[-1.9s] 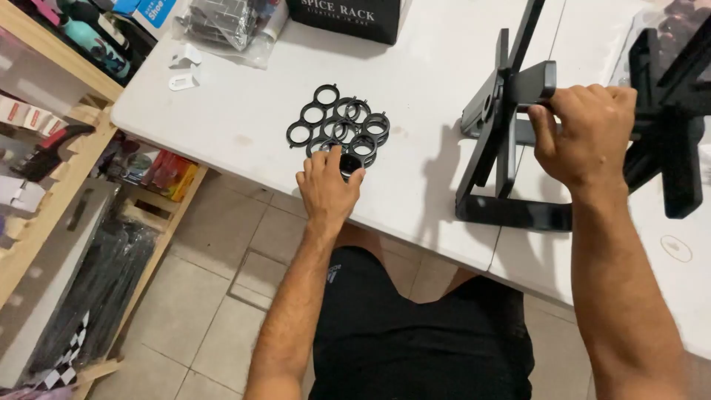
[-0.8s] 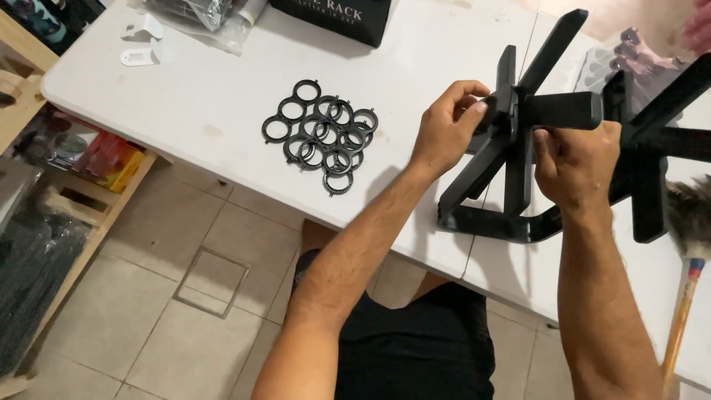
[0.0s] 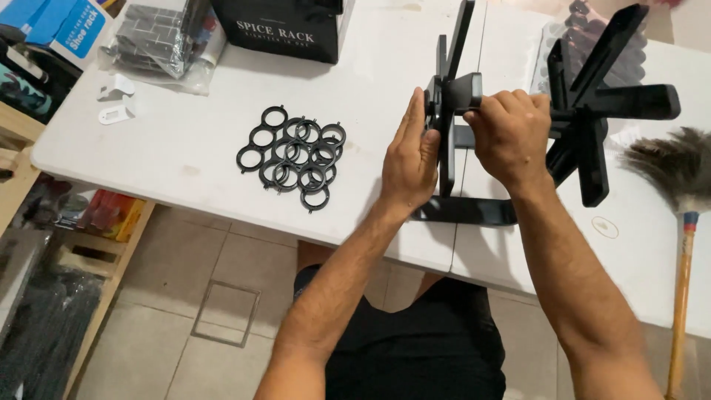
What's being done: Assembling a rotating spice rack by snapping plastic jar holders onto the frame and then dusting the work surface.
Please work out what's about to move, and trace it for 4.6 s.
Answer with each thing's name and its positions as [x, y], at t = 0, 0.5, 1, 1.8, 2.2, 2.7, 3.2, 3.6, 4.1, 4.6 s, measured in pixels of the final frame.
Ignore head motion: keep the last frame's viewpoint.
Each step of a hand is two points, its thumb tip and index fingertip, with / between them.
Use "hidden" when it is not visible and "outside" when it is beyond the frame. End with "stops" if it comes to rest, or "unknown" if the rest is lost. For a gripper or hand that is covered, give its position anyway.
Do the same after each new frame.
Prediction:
black rotating spice rack frame: [522, 124] [529, 123] [531, 128] [545, 124] [540, 121] [531, 123] [528, 125] [533, 125] [505, 126] [493, 126]
round black axle cap: [429, 102] [431, 107] [438, 109] [457, 104] [455, 99] [452, 101] [448, 108] [453, 116] hidden hidden
left hand: [432, 133]/[421, 90] [438, 139]/[420, 92] [444, 145]/[427, 97] [462, 148]/[449, 102] [459, 145]/[447, 99] [451, 142]/[447, 103] [449, 126]/[445, 109] [458, 129]/[458, 118] [403, 123]/[398, 114] [451, 234]/[440, 203]
right hand: [466, 107]/[477, 112] [461, 104]/[475, 111] [467, 95]/[477, 106] [487, 80]/[496, 113] [492, 82]/[504, 111] [485, 73]/[493, 110] [488, 97]/[490, 118] [484, 92]/[488, 120] [494, 116]/[488, 127] [501, 229]/[529, 211]

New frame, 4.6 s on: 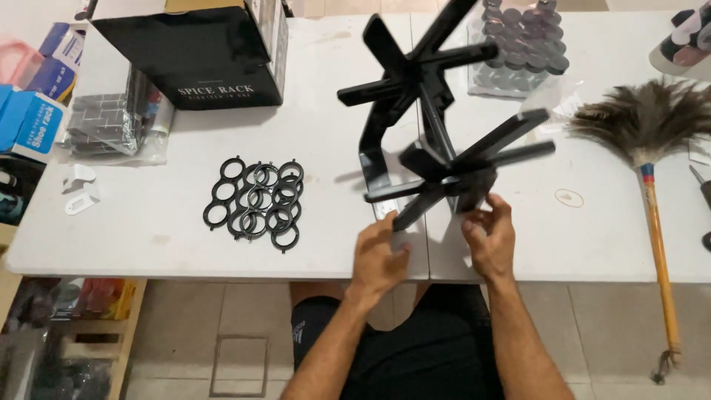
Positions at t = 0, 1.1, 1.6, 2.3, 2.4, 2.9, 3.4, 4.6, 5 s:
black rotating spice rack frame: [431, 131] [441, 129] [448, 129] [446, 126] [445, 125] [444, 125] [421, 137] [324, 178] [321, 185]
left hand: [418, 242]/[401, 214] [362, 136]/[356, 108] [379, 151]/[360, 116] [377, 149]/[364, 119] [376, 151]/[362, 119] [380, 187]/[361, 152] [364, 210]/[357, 184] [304, 216]/[304, 200] [302, 217]/[301, 201]
right hand: [465, 225]/[489, 201] [398, 109]/[409, 107] [400, 86]/[421, 115] [391, 77]/[413, 118] [388, 80]/[410, 118] [433, 161]/[431, 176] [454, 207]/[461, 197] [422, 134]/[423, 115] [411, 123]/[419, 126]

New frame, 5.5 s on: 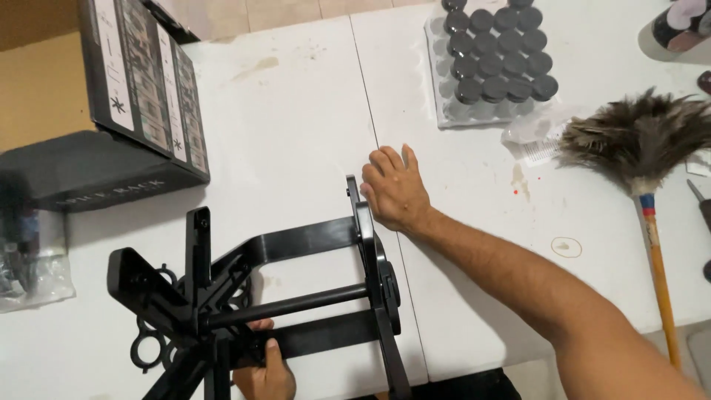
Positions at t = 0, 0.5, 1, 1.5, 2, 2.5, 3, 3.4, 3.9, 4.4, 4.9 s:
black rotating spice rack frame: [287, 306] [317, 292] [380, 296] [427, 282] [412, 260] [412, 263] [412, 272] [411, 273] [411, 268] [399, 250] [410, 296]
round black axle cap: hidden hidden hidden [321, 277] [327, 252] [327, 262] [336, 269] [342, 268] [338, 264] [325, 275] [309, 289]
left hand: [267, 340]/[264, 324] [291, 346]/[295, 333] [346, 358]/[317, 323] [340, 344]/[335, 314] outside/[456, 357] [440, 395]/[449, 386] [447, 369]/[418, 340] [450, 372]/[431, 344] [442, 391]/[452, 381] outside [250, 358]/[226, 346]
right hand: [365, 187]/[370, 179] [389, 182]/[388, 172] [445, 347]/[434, 292] [474, 282]/[454, 277] [451, 226]/[446, 227] [451, 225]/[441, 232] [455, 231]/[446, 235] [455, 231]/[447, 235] [453, 235]/[456, 219] [452, 234]/[445, 233] [464, 320]/[460, 268]

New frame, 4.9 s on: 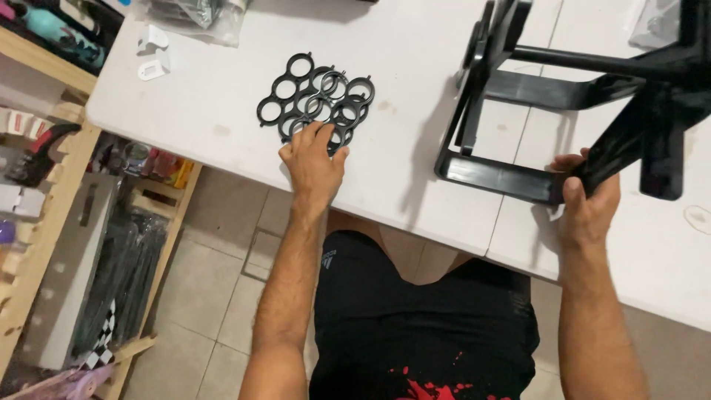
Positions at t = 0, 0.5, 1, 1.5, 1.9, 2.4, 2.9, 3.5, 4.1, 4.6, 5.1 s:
black rotating spice rack frame: [561, 94] [572, 97] [572, 97] [572, 97] [585, 88] [588, 91] [588, 85] [585, 92] [589, 94] [587, 87] [586, 86]
black three-ring jar holder: [348, 112] [326, 117] [445, 231] [592, 244] [657, 152] [629, 121] [613, 107] [605, 114] [619, 117] [602, 110] [664, 68]
left hand: [345, 149]/[332, 128] [300, 149]/[318, 163] [406, 250]/[403, 236] [453, 192]/[432, 146] [490, 136]/[483, 95] [500, 118]/[498, 68] [494, 113]/[495, 63] [634, 183]/outside [657, 168]/outside [646, 173]/outside [508, 234]/[502, 216]
right hand: [574, 180]/[583, 154] [615, 231]/[641, 216] [528, 282]/[570, 238] [535, 261]/[560, 197] [597, 139]/[583, 113] [548, 133]/[573, 83] [547, 108]/[553, 66] [690, 156]/outside [707, 146]/outside [687, 144]/outside outside

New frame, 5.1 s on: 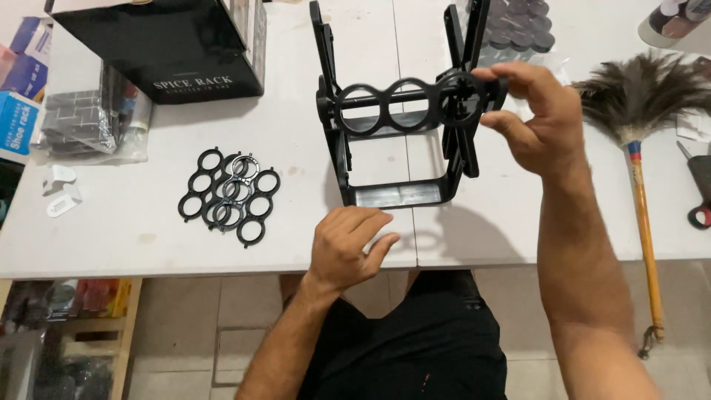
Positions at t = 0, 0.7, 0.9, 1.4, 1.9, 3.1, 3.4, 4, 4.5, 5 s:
black rotating spice rack frame: [400, 113] [395, 118] [395, 118] [395, 118] [388, 112] [387, 108] [386, 108] [398, 106] stops
black three-ring jar holder: [259, 207] [273, 208] [287, 233] [427, 190] [405, 162] [400, 136] [400, 137] [405, 143] [406, 135] [394, 37]
left hand: [399, 234]/[390, 221] [283, 217]/[276, 222] [290, 259]/[296, 259] [333, 219]/[333, 209] [343, 185]/[328, 147] [327, 182]/[294, 133] [444, 175]/[443, 113] [451, 155]/[465, 116] [451, 160]/[470, 108] [470, 197]/[477, 167]
right hand: [479, 119]/[495, 68] [493, 194]/[497, 193] [396, 284]/[397, 226] [431, 198]/[432, 170] [428, 160]/[405, 144] [450, 173]/[461, 83] [458, 156]/[471, 112] [474, 140]/[491, 112] [471, 143]/[491, 108] [469, 137]/[488, 94]

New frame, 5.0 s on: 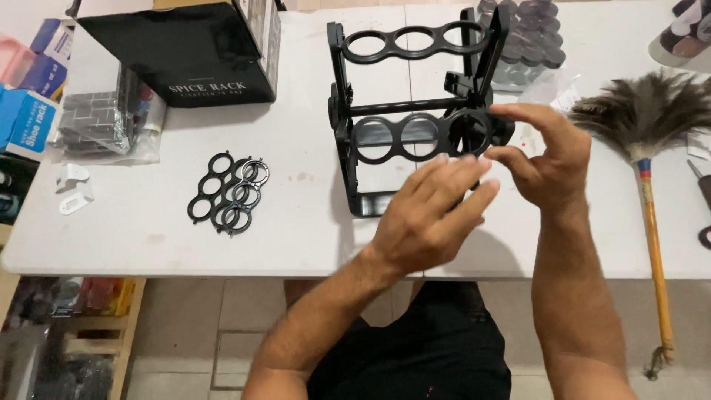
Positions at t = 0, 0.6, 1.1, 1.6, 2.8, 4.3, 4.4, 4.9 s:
black rotating spice rack frame: [409, 118] [409, 120] [410, 118] [410, 118] [401, 114] [395, 118] [395, 118] [406, 121]
black three-ring jar holder: [244, 194] [244, 197] [250, 195] [335, 239] [422, 150] [401, 150] [401, 150] [415, 151]
left hand: [483, 210]/[491, 181] [262, 220]/[246, 211] [266, 206]/[256, 202] [323, 268]/[330, 264] [370, 180]/[356, 130] [399, 182]/[373, 130] [441, 188]/[436, 129] [452, 174]/[461, 123]
right hand: [483, 151]/[502, 109] [512, 38]/[526, 14] [576, 117]/[575, 90] [383, 294]/[383, 227] [431, 174]/[422, 147] [485, 173]/[507, 94] [470, 177]/[481, 112] [480, 153]/[488, 126]

